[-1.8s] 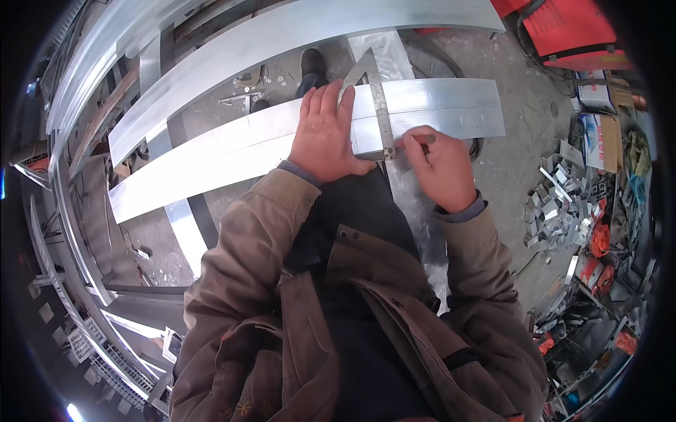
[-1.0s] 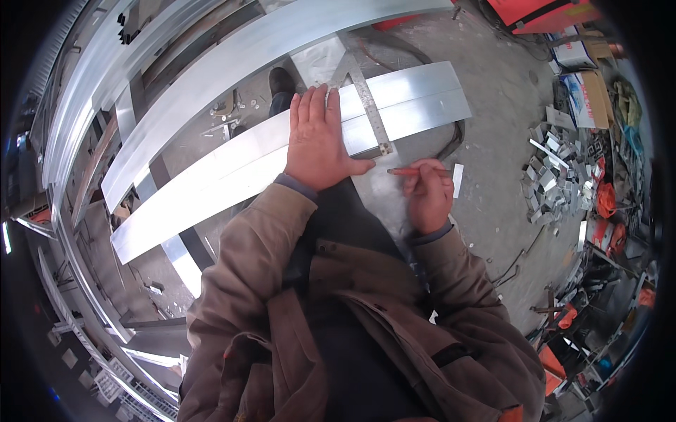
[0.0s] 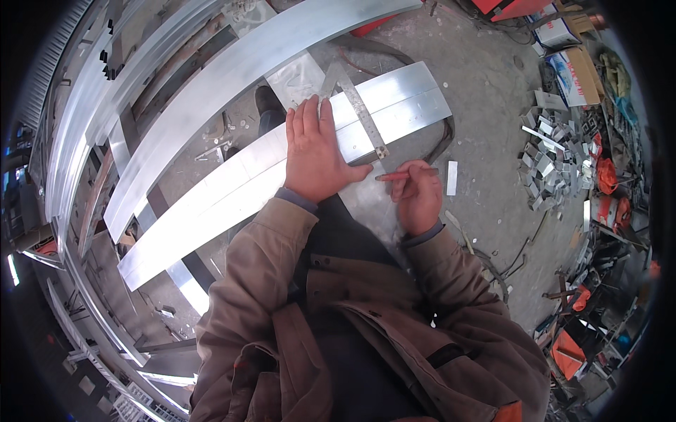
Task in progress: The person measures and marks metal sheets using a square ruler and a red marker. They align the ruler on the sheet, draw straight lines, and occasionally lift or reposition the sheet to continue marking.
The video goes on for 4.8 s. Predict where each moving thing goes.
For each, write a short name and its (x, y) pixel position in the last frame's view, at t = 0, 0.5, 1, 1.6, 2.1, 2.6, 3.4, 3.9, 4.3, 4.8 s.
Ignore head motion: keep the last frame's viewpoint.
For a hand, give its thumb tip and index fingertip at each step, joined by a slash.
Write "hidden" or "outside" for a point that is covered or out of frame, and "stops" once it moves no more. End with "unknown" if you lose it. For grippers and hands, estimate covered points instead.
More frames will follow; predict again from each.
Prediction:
metal triangular square ruler: (357, 111) (356, 117) (356, 113) (354, 112) (355, 113) (372, 102) (382, 96) stops
red marker pencil: (401, 175) (381, 87) (378, 80) (388, 97) (407, 142) (441, 153) (448, 156) (449, 132) (413, 74) (403, 63)
left hand: (363, 165)/(326, 100) (364, 164)/(326, 102) (365, 163)/(328, 102) (363, 162)/(326, 100) (362, 163)/(325, 100) (378, 156)/(342, 91) (391, 148)/(353, 84) stops
right hand: (415, 166)/(400, 170) (385, 89)/(382, 87) (375, 77)/(372, 78) (384, 97)/(382, 101) (405, 142)/(403, 145) (447, 153)/(440, 148) (454, 156)/(445, 149) (448, 133)/(445, 128) (410, 70)/(406, 74) (397, 60)/(396, 67)

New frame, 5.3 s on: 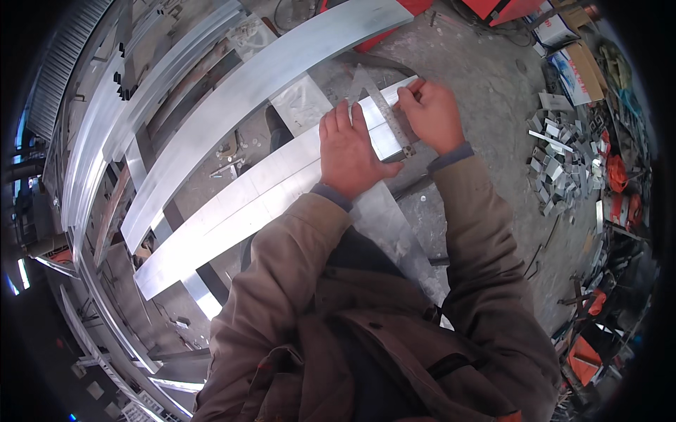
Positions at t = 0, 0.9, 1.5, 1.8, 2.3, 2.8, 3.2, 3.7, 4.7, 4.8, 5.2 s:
metal triangular square ruler: (380, 111) (387, 111) (390, 107) (390, 107) (391, 107) (388, 105) (389, 105) (390, 107) (222, 241) (232, 256) (292, 304)
red marker pencil: (410, 91) (454, 156) (457, 139) (449, 118) (414, 78) (410, 76) (432, 113) (468, 154) (458, 141) (453, 137) (418, 109)
left hand: (394, 163)/(356, 105) (397, 160)/(356, 102) (402, 157)/(362, 99) (401, 157)/(362, 99) (403, 157)/(365, 99) (404, 156)/(365, 99) (404, 156)/(366, 99) (405, 158)/(366, 100) (199, 268)/(218, 272) (210, 283)/(228, 287) (287, 319)/(278, 319)
right hand: (401, 90)/(402, 100) (451, 149)/(447, 156) (452, 134)/(448, 138) (444, 112)/(438, 114) (410, 75)/(406, 79) (404, 76)/(406, 82) (425, 111)/(426, 116) (456, 150)/(452, 157) (458, 135)/(447, 137) (452, 130)/(441, 133) (420, 104)/(413, 107)

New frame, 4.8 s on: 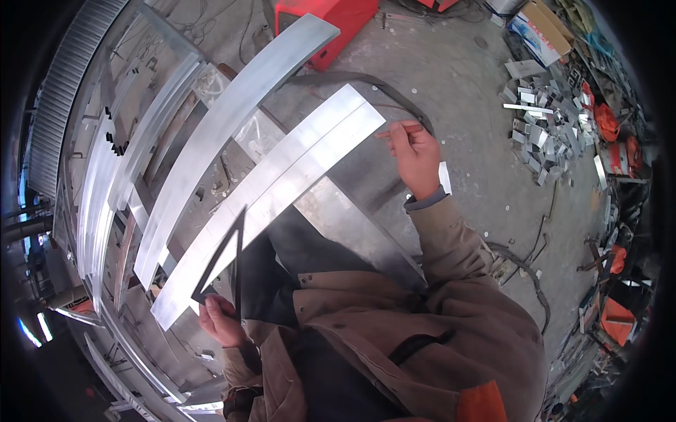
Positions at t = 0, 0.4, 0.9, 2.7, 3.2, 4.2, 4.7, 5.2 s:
metal triangular square ruler: (224, 272) (282, 308) (286, 299) (275, 304) (273, 305) (244, 344) (235, 346) (235, 346)
red marker pencil: (398, 131) (359, 114) (350, 98) (262, 174) (266, 161) (233, 213) (204, 297) (224, 303)
left hand: (207, 297)/(223, 300) (276, 323)/(272, 325) (283, 323)/(276, 324) (290, 320)/(277, 318) (291, 320)/(278, 317) (258, 333)/(255, 336) (234, 335)/(239, 323) (226, 302)/(234, 295)
right hand: (395, 125)/(387, 130) (359, 109)/(355, 113) (340, 98)/(346, 100) (260, 177)/(261, 174) (261, 164)/(263, 162) (227, 212)/(228, 209) (214, 304)/(204, 295) (249, 266)/(201, 241)

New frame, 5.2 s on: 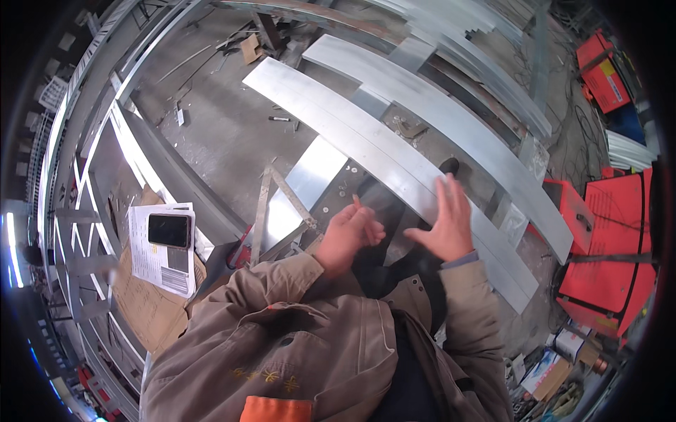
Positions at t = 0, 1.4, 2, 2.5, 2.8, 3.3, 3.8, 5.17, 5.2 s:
red marker pencil: (358, 203) (383, 220) (393, 222) (396, 222) stops
metal sheet with handwritten labels: (452, 116) (464, 90) (456, 88) (456, 78) (454, 82) (454, 84) (455, 72) (427, 131) (426, 141)
left hand: (364, 208)/(374, 216) (389, 227)/(392, 235) (397, 229)/(401, 238) stops
right hand: (412, 231)/(441, 179) (503, 131)/(504, 93) (491, 103)/(501, 106) (494, 109)/(506, 102) (490, 117)/(500, 106) (490, 118)/(501, 105) (495, 112)/(506, 99) (456, 181)/(468, 137) (454, 187)/(466, 143)

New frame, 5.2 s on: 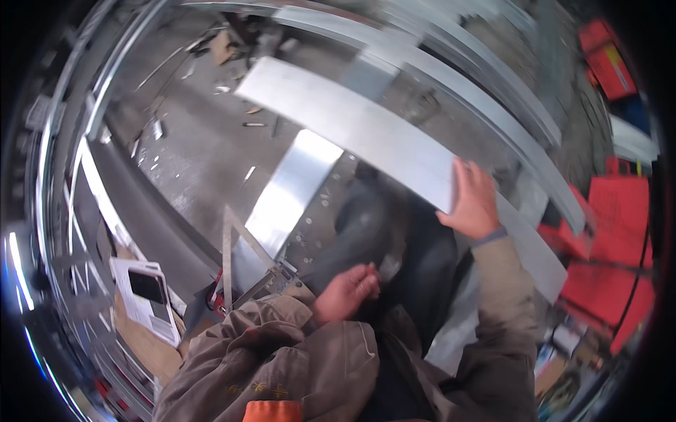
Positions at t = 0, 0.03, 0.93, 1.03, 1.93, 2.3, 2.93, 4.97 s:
red marker pencil: (371, 269) (370, 269) (358, 268) (357, 268) (353, 285) (351, 293) (363, 280) (308, 299)
metal sheet with handwritten labels: (407, 148) (406, 162) (462, 232) (455, 229) (388, 207) (388, 207) (388, 207) hidden
left hand: (373, 276)/(376, 284) (372, 276)/(375, 285) (359, 275)/(362, 277) (361, 276)/(363, 279) (341, 305)/(348, 293) (297, 328)/(295, 312) (251, 310)/(230, 292) (318, 303)/(338, 303)
right hand: (442, 208)/(458, 156) (439, 216)/(455, 165) (409, 230)/(424, 181) (408, 228)/(424, 179) (330, 305)/(327, 294) (333, 290)/(340, 304) (344, 279)/(344, 287) unknown

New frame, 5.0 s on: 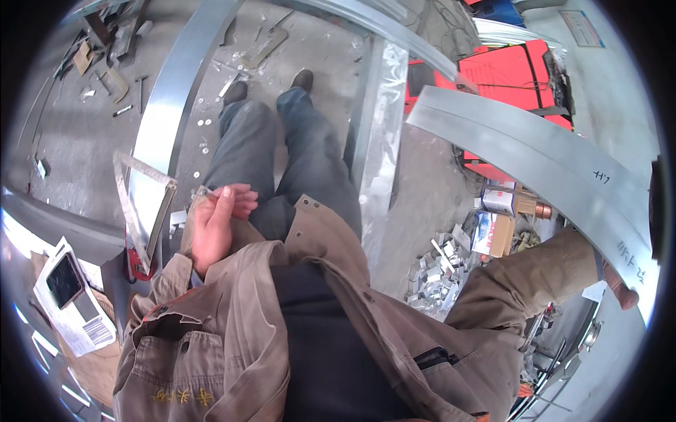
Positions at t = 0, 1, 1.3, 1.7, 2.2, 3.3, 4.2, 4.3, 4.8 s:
metal sheet with handwritten labels: hidden (634, 255) (635, 247) (628, 239) (626, 233) (625, 228) (617, 163) (604, 151) (572, 115)
left hand: (222, 187)/(243, 189) (216, 186)/(234, 188) (215, 184)/(234, 186) (216, 186)/(236, 187) (217, 187)/(237, 189) (217, 187)/(237, 189) (210, 180)/(229, 182) stops

